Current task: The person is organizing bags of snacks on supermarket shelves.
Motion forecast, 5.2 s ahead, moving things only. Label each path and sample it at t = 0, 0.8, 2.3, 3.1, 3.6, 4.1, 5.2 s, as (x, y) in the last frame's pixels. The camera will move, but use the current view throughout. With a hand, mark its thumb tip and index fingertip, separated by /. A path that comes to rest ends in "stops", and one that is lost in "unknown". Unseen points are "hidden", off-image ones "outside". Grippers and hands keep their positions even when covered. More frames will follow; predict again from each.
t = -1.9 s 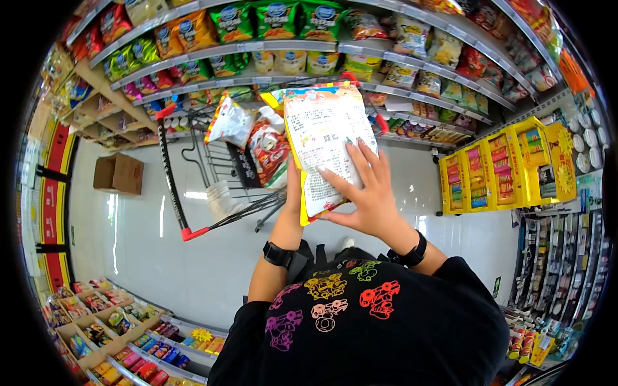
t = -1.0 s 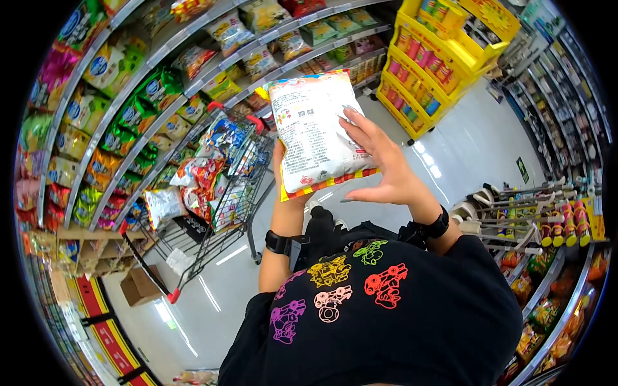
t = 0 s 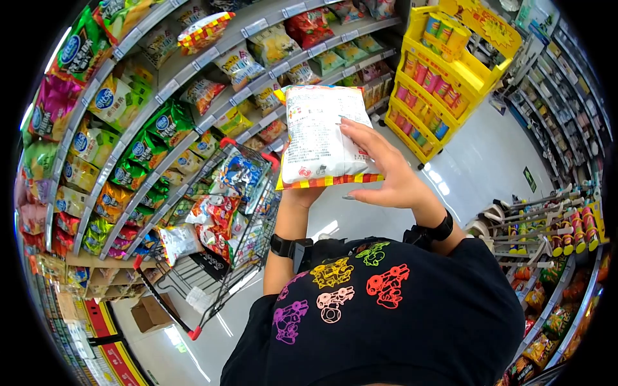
prawn cracker bag with red-yellow striped edges: (326, 136) (279, 86) (250, 5) (259, 2) stops
left hand: (286, 144)/(319, 131) (250, 102)/(273, 94) (236, 16)/(256, 18) (211, 218)/(217, 207) (215, 252)/(220, 243) (198, 245)/(205, 237) (185, 249)/(188, 241)
right hand: (355, 193)/(346, 130) (285, 116)/(275, 83) outside (211, 181)/(199, 180) (211, 221)/(202, 224) (207, 205)/(203, 202) (168, 248)/(160, 245)

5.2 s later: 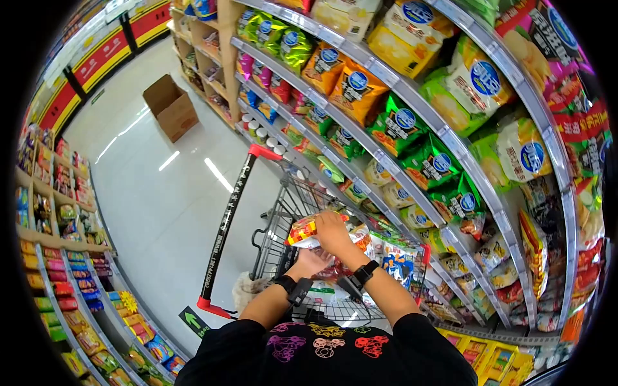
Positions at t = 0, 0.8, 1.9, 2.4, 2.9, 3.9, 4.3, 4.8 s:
prawn cracker bag with red-yellow striped edges: (314, 230) (453, 309) (497, 357) (503, 352) (500, 347) (514, 332) (519, 332) (548, 309)
left hand: (310, 239)/(322, 240) (435, 331)/(449, 333) (502, 356)/(500, 356) (506, 347)/(505, 349) (506, 347)/(505, 352) (516, 342)/(521, 328) (517, 344)/(524, 327) (551, 311)/(550, 306)
right hand: (316, 234)/(319, 221) (460, 351)/(463, 352) (490, 385)/(491, 384) (491, 377)/(497, 369) (499, 355)/(499, 347) (520, 338)/(519, 332) (530, 335)/(529, 330) (552, 317)/(552, 312)

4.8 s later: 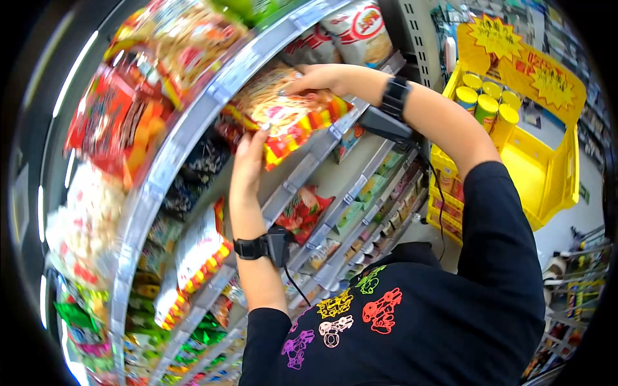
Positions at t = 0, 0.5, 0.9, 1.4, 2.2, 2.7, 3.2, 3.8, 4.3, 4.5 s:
prawn cracker bag with red-yellow striped edges: (203, 246) (203, 246) (203, 246) (203, 246) (203, 244) (199, 228) (200, 235) (215, 295) (240, 310) (251, 304)
prawn cracker bag with red-yellow striped edges: (285, 111) (273, 86) (273, 92) (264, 89) (256, 107) stops
left hand: (262, 128)/(265, 123) (274, 95)/(257, 94) (276, 97)/(254, 96) (275, 119)/(273, 118) (185, 251)/(172, 256) (200, 254)/(175, 248) (206, 287)/(203, 271) (243, 324)/(229, 292) (250, 341)/(252, 315) (252, 332)/(266, 317)
right hand: (285, 94)/(288, 91) (274, 73)/(274, 52) (278, 72)/(277, 63) (276, 112)/(270, 95) (192, 218)/(212, 234) (199, 202)/(203, 211) (213, 192)/(213, 195) (231, 288)/(199, 246) (241, 282)/(232, 272) (256, 281)/(251, 288)

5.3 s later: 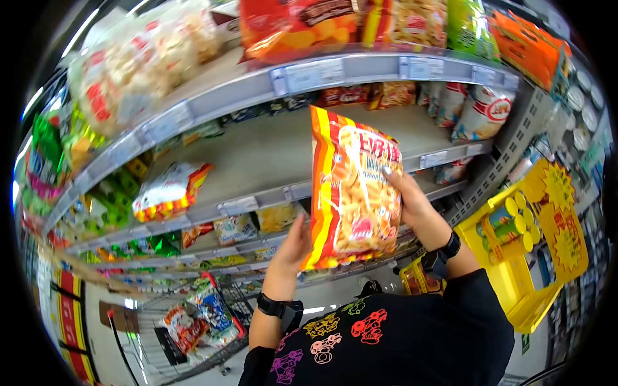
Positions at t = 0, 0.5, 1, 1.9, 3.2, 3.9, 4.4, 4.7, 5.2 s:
prawn cracker bag with red-yellow striped edges: (353, 189) (431, 122) (412, 106) (403, 101) stops
prawn cracker bag with red-yellow striped edges: (170, 191) (170, 191) (170, 191) (172, 190) (184, 191) (206, 227) (350, 264) (390, 224) (415, 161)
left hand: (294, 211)/(327, 207) (419, 128)/(400, 114) (412, 116)/(393, 96) (181, 187)/(164, 177) (175, 220)/(172, 217) (192, 271)/(205, 251) (318, 285)/(335, 286) (365, 231)/(379, 237) (418, 203)/(395, 148)
right hand: (386, 171)/(374, 167) (445, 86)/(448, 81) (421, 79)/(423, 72) (267, 198)/(260, 194) (208, 232)/(212, 225) (258, 263)/(246, 248) (372, 259)/(346, 229) (419, 207)/(408, 190) (445, 155)/(435, 152)

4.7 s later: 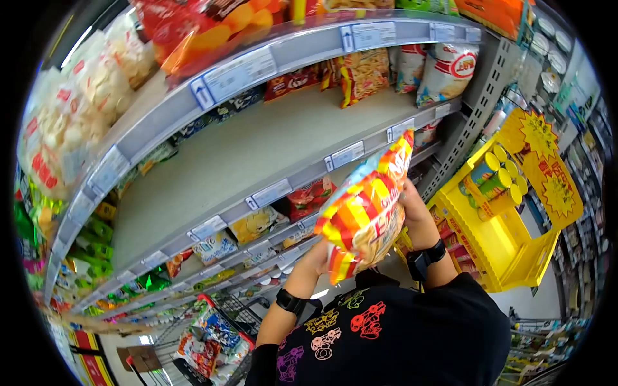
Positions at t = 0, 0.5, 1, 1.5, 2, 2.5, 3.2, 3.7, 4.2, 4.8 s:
prawn cracker bag with red-yellow striped edges: (367, 210) (381, 139) (391, 94) (400, 76) (398, 75) (393, 78) (367, 102) (367, 102) hidden hidden
left hand: (342, 225)/(359, 226) (392, 189)/(355, 131) (394, 125)/(353, 89) (397, 95)/(360, 60) (400, 102)/(371, 75) (406, 143)/(394, 109) outside (207, 337)/(210, 324) (209, 356)/(212, 356) (192, 367)/(197, 374)
right hand: (395, 190)/(379, 172) (413, 126)/(401, 125) (426, 108)/(429, 94) (418, 82)/(421, 69) (417, 79)/(419, 69) (412, 100)/(422, 84) (267, 289)/(257, 288) (247, 333)/(239, 330) (216, 346)/(211, 344) (197, 342)/(201, 334)

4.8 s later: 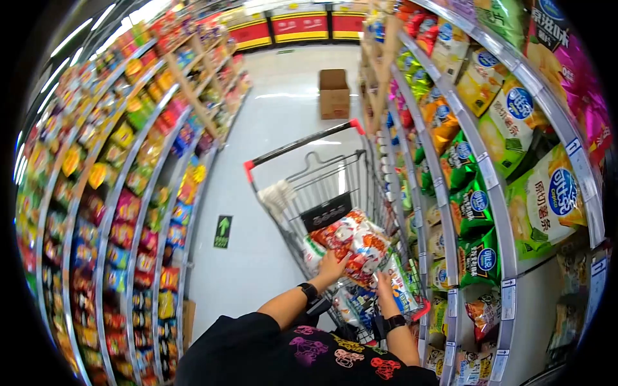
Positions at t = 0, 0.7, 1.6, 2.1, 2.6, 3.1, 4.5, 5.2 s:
red and white snack bag: (366, 255) (369, 260) (437, 302) (450, 329) (447, 322) (450, 330) (408, 330) (415, 296)
left hand: (348, 258)/(334, 250) (360, 271)/(349, 268) (408, 305)/(413, 277) (425, 364)/(446, 321) (415, 375)/(437, 327) (419, 382)/(445, 342) (405, 341)/(408, 330) (396, 326)/(403, 294)
right hand: (378, 271)/(382, 271) (380, 264)/(367, 267) (434, 353)/(433, 332) (447, 371)/(451, 351) (418, 375)/(450, 348) (424, 383)/(456, 356) (414, 363)/(420, 350) (429, 349)/(437, 323)

